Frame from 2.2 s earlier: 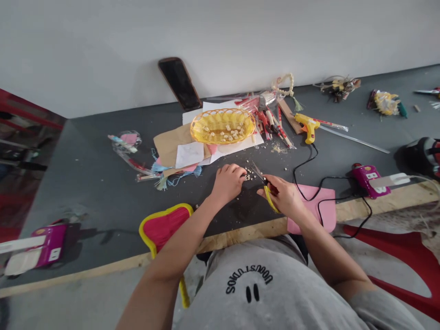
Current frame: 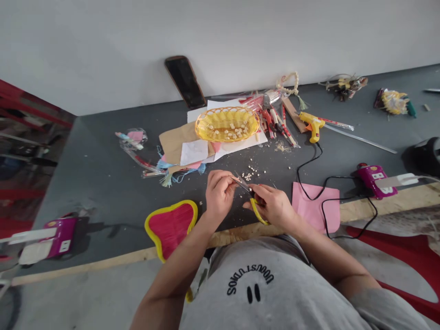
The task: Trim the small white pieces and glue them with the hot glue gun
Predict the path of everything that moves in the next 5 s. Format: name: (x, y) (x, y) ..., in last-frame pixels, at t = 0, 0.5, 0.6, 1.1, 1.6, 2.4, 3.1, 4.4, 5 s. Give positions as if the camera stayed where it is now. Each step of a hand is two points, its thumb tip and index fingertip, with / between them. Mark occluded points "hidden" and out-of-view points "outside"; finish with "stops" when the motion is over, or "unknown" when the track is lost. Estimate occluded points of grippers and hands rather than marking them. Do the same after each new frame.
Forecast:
scissors with yellow and red handles: (253, 196) (260, 191) (264, 189) (268, 191) (265, 193) (262, 201) (264, 217) (301, 206) (287, 185)
small white piece: (234, 181) (232, 178) (228, 178) hidden hidden hidden hidden hidden (222, 176)
left hand: (237, 180)/(237, 183) (231, 178)/(231, 182) (228, 177)/(227, 180) (225, 180)/(228, 180) (228, 174)/(229, 174) (228, 186)/(230, 181) (166, 240)/(171, 229) (186, 223)/(188, 213) (220, 180)/(224, 178)
right hand: (244, 202)/(246, 190) (250, 194)/(253, 187) (256, 193)/(259, 186) (260, 194)/(264, 190) (258, 196)/(261, 190) (253, 209)/(258, 195) (257, 224)/(260, 208) (297, 212)/(297, 198) (289, 190)/(285, 179)

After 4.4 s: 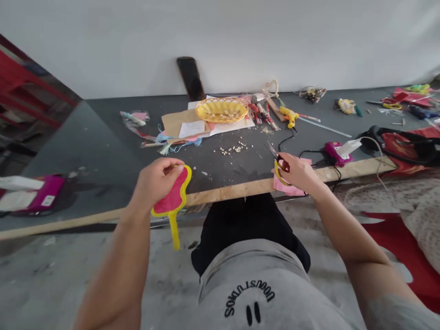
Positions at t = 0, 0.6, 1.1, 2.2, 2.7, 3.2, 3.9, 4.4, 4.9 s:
scissors with yellow and red handles: (278, 162) (269, 154) (264, 154) (265, 153) (264, 141) (267, 139) (264, 142) (272, 127) (272, 125)
small white piece: hidden (215, 141) (208, 141) (214, 145) (209, 141) (206, 139) (208, 139) (207, 140) hidden
left hand: (181, 168)/(183, 165) (212, 142)/(216, 144) (206, 142)/(210, 141) (211, 144)/(214, 142) (206, 143)/(210, 142) (204, 142)/(207, 141) (205, 141)/(208, 141) (204, 141)/(207, 141) (214, 145)/(217, 140)
right hand: (276, 169)/(276, 159) (270, 157)/(267, 151) (267, 159)/(264, 150) (268, 157)/(266, 148) (266, 144)/(266, 139) (292, 142)/(283, 137) (268, 146)/(267, 140) (276, 130)/(275, 127) (248, 130)/(243, 127)

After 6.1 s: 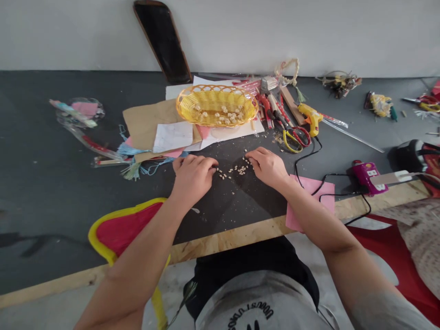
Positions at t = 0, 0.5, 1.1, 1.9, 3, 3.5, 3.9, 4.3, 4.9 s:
left hand: (213, 169)/(217, 168) (220, 166)/(223, 169) (229, 173)/(235, 169) (208, 173)/(211, 173) (229, 173)/(231, 175) (230, 173)/(230, 177) (229, 172)/(231, 176) (226, 168)/(230, 167) (227, 169)/(230, 171)
right hand: (252, 158)/(245, 158) (250, 159)/(245, 159) (234, 174)/(233, 178) (251, 161)/(248, 164) (245, 170)/(241, 173) (235, 177)/(235, 180) (236, 175)/(238, 180) (262, 157)/(254, 160) (304, 171)/(300, 163)

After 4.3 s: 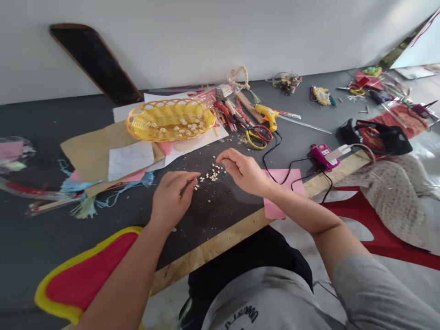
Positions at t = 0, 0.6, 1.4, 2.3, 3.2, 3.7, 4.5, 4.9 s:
yellow hot glue gun: (268, 115) (268, 115) (268, 114) (255, 149) (350, 87) (289, 139) (245, 149) (251, 145)
left hand: (194, 179)/(199, 177) (195, 180)/(199, 181) (194, 180)/(199, 180) (190, 183)/(201, 177) (268, 227)/(275, 215) (278, 232)/(279, 209) (205, 164)/(212, 161) (210, 164)/(212, 168)
right hand: (224, 161)/(218, 164) (270, 164)/(265, 158) (272, 123)/(273, 123) (265, 165)/(262, 156) (365, 110)/(349, 101) (291, 160)/(288, 145) (250, 155)/(246, 156) (260, 151)/(253, 151)

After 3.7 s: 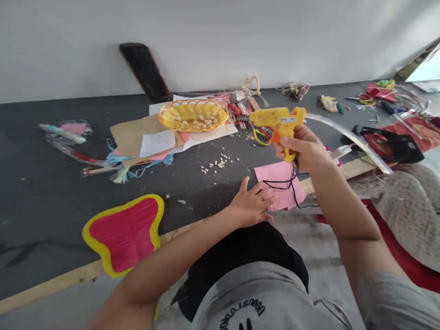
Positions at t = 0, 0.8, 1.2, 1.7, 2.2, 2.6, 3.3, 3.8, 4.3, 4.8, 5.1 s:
yellow hot glue gun: (280, 122) (248, 136) (254, 132) (242, 135) (232, 146) (231, 148) stops
left hand: (273, 219)/(278, 199) (215, 152)/(221, 151) (219, 152)/(220, 156) (199, 153)/(198, 154) (201, 156)/(200, 158) stops
right hand: (281, 139)/(282, 130) (252, 142)/(250, 145) (260, 139)/(255, 140) (245, 141)/(242, 145) (238, 156)/(235, 157) (236, 158)/(232, 156) (235, 156)/(233, 158) (236, 159)/(234, 160) (236, 159)/(235, 160) (234, 159)/(235, 162) (234, 159)/(234, 159)

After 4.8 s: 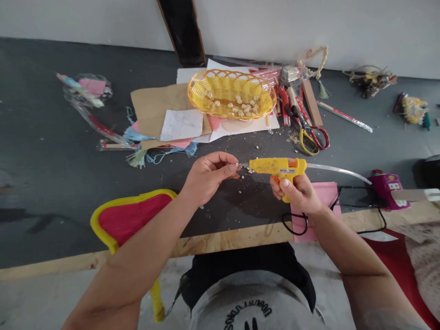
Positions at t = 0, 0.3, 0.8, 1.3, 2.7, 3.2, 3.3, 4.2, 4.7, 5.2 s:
scissors with yellow and red handles: (309, 135) (309, 135) (309, 135) (309, 135) (309, 135) (309, 130) (308, 128) (376, 106) (251, 175) (250, 178)
yellow hot glue gun: (280, 169) (281, 169) (281, 168) (282, 159) (315, 154) (311, 152) stops
left hand: (242, 166)/(236, 163) (242, 167)/(236, 163) (241, 166)/(234, 163) (238, 163)/(232, 159) (236, 162)/(231, 155) (237, 165)/(233, 158) (237, 165)/(233, 158) (236, 165)/(233, 157) (232, 166)/(219, 148) (238, 168)/(217, 132)
right hand: (281, 180)/(277, 180) (281, 181)/(276, 175) (284, 179)/(278, 177) (290, 191)/(280, 159) (317, 158)/(315, 156) (319, 136)/(317, 132) (311, 137)/(312, 129) (330, 123)/(350, 81) (242, 184)/(242, 166) (241, 187)/(240, 170)

